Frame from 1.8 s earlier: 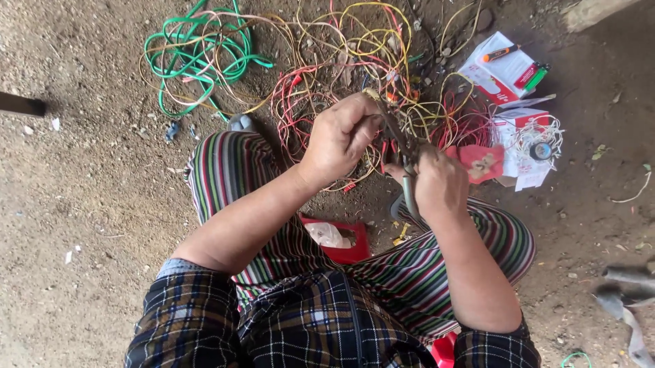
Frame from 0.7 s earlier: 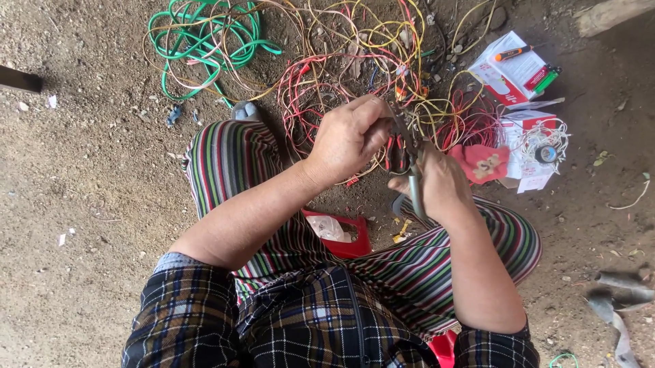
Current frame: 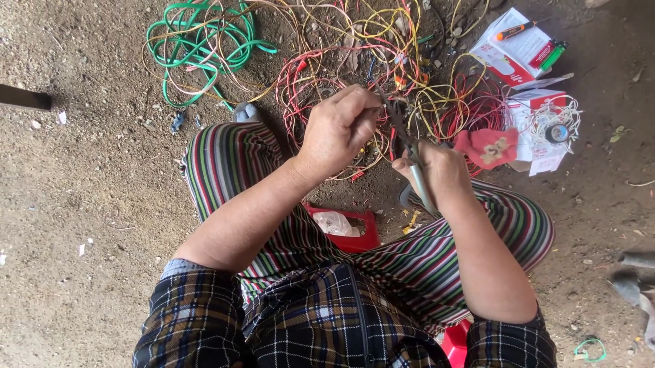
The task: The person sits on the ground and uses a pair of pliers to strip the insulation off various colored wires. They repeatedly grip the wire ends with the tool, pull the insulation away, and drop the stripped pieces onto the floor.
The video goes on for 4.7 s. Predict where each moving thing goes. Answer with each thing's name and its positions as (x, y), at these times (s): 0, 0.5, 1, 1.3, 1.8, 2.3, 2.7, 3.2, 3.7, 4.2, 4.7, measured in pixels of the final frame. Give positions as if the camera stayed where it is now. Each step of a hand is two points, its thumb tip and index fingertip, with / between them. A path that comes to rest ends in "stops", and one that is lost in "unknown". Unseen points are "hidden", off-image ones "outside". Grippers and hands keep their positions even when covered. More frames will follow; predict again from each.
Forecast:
right hand: (394, 159)/(410, 166) (375, 179)/(398, 149) (381, 176)/(412, 153) (387, 165)/(407, 160) (389, 168)/(401, 165) (373, 194)/(392, 133) (384, 163)/(400, 160) (391, 160)/(404, 170) (396, 161)/(405, 180) (387, 188)/(396, 167) (382, 183)/(406, 163)

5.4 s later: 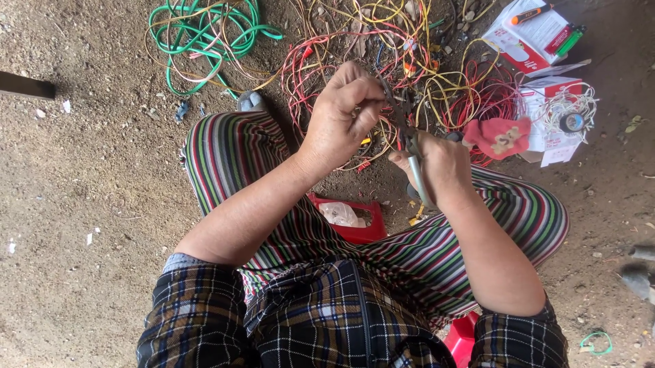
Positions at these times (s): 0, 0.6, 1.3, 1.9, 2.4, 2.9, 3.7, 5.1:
large metal scissors: (409, 141) (465, 104) (437, 128) (438, 119) (426, 107) (405, 114) stops
short yellow wire: (387, 103) (398, 125) (402, 118) (394, 117) (391, 91) (366, 88) stops
left hand: (377, 103)/(380, 105) (382, 104)/(384, 113) (377, 102)/(370, 114) (406, 124)/(406, 93) (388, 100)/(386, 99) (372, 92)/(371, 79) (365, 87)/(368, 69) (383, 95)/(376, 95)
right hand: (391, 150)/(414, 153) (390, 138)/(415, 101) (419, 126)/(429, 137) (403, 129)/(424, 132) (401, 167)/(390, 120) (378, 153)/(426, 116) (378, 157)/(424, 123) (378, 149)/(428, 118)

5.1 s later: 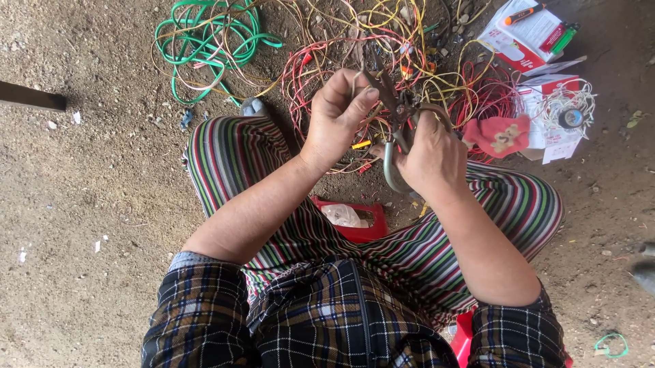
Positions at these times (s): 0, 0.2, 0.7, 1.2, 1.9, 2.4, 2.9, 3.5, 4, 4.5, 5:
short yellow wire: (353, 90) (353, 83) (356, 84) (354, 82) (350, 76) (348, 73) (358, 81) (361, 84) (357, 81) (353, 78) (354, 76)
left hand: (374, 95)/(367, 95) (373, 91)/(362, 83) (373, 91)/(358, 94) (369, 88)/(354, 96) (371, 91)/(353, 97) (375, 97)/(360, 94) (380, 102)/(370, 86) (379, 103)/(375, 95) (380, 98)/(368, 99) (383, 103)/(374, 91) (379, 96)/(373, 93)
right hand: (374, 149)/(422, 117) (378, 149)/(420, 123) (376, 148)/(420, 124) (367, 152)/(406, 124) (371, 145)/(417, 122) (372, 146)/(396, 133) (377, 151)/(412, 128) (383, 136)/(415, 127) (378, 140)/(390, 143) (380, 146)/(417, 129) (380, 145)/(430, 115)

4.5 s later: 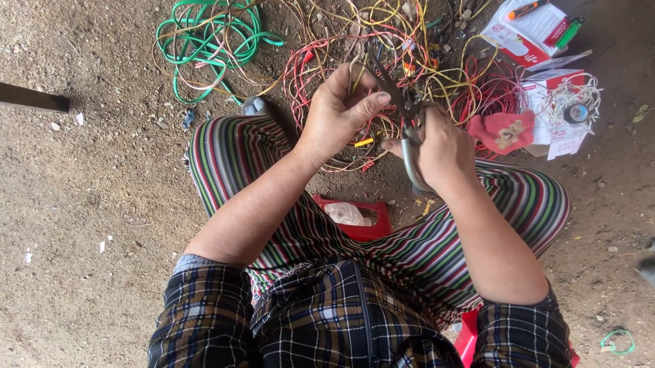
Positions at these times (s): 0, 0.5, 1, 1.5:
left hand: (383, 100)/(373, 88) (378, 93)/(372, 91) (374, 91)/(370, 94) (373, 86)/(366, 107)
right hand: (381, 144)/(418, 126) (381, 143)/(431, 112) (376, 140)/(429, 116) (391, 131)/(425, 122)

